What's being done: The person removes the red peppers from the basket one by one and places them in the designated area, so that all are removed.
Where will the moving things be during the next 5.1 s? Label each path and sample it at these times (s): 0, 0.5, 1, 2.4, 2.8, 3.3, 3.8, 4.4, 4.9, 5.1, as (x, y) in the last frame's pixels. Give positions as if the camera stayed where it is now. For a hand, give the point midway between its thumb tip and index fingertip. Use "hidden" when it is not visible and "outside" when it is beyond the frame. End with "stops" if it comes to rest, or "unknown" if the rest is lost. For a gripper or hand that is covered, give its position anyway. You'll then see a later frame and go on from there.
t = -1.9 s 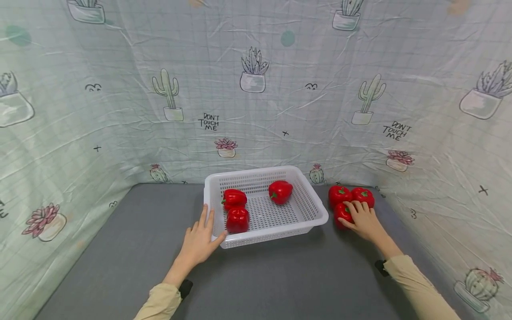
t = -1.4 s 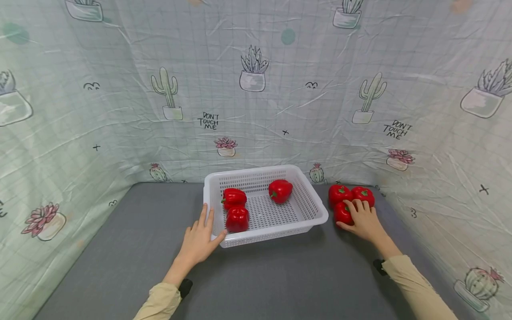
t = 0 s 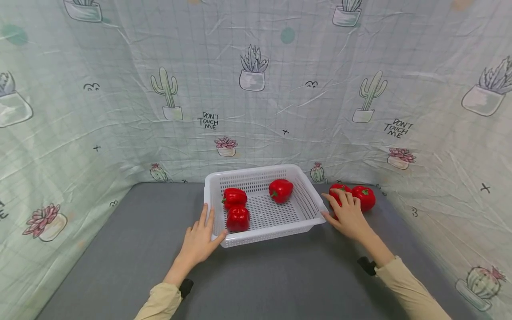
red bell pepper: (281, 190) (281, 190) (281, 190) (279, 191) (279, 191) (279, 193) (272, 188) (271, 183) (285, 184) (291, 187)
right hand: (322, 206) (310, 192) (292, 172) (268, 187) (273, 194) (275, 192) (266, 189) (266, 184) (276, 188) (282, 191)

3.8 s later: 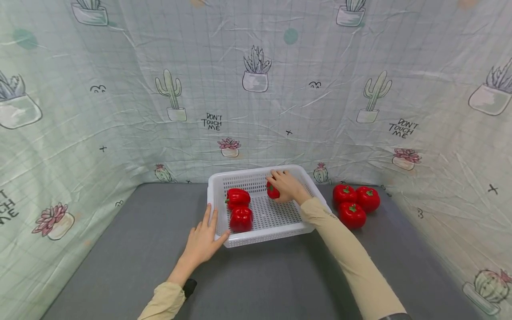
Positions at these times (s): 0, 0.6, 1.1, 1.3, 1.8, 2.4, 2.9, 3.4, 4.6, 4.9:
red bell pepper: (275, 188) (275, 183) (288, 185) (294, 188) (313, 192) (340, 205) (362, 209) (378, 213) (377, 217) (377, 218)
right hand: (269, 190) (269, 185) (279, 189) (285, 191) (303, 195) (328, 205) (352, 208) (372, 213) (371, 218) (373, 218)

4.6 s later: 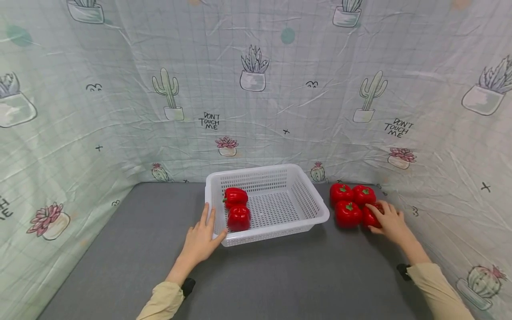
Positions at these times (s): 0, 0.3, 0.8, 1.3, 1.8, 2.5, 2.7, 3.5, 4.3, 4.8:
right hand: (367, 217) (370, 217) (369, 216) (370, 217) (357, 211) (322, 194) (304, 187) (242, 168) (227, 191) (229, 197)

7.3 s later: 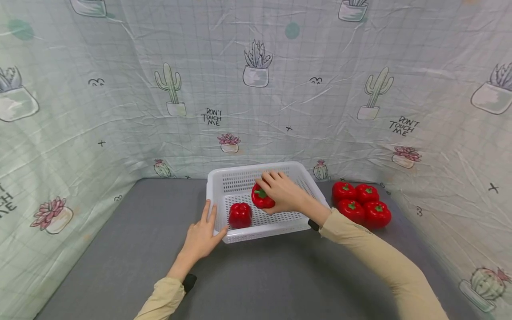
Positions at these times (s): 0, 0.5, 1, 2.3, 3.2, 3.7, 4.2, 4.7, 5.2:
red bell pepper: (263, 196) (271, 205) (283, 213) (332, 233) (353, 242) (356, 239) stops
right hand: (258, 197) (265, 207) (277, 213) (330, 235) (351, 243) stops

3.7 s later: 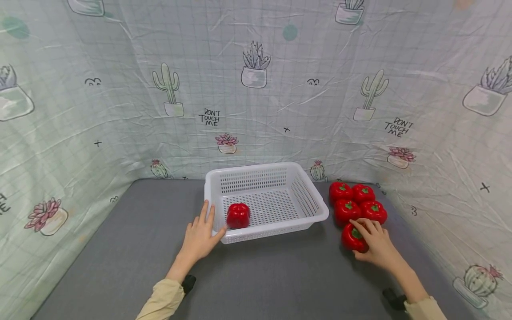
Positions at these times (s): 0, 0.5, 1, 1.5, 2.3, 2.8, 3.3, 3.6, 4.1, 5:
right hand: (351, 239) (349, 240) (350, 239) (350, 239) (341, 233) (319, 230) (298, 219) (286, 207) (269, 193) (242, 208)

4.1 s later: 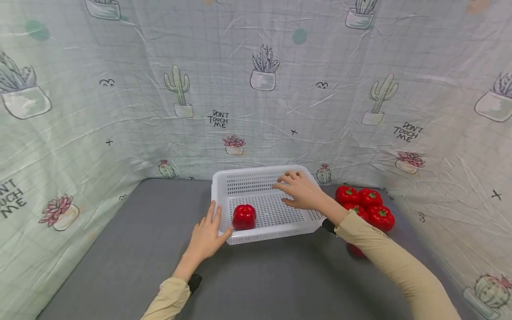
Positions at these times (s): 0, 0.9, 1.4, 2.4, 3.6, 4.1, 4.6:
red bell pepper: (244, 217) (244, 217) (244, 218) (252, 214) (268, 202) (279, 202) (291, 203)
right hand: (275, 195) (249, 209) (242, 219) (250, 215) (266, 209) (276, 209) (286, 211)

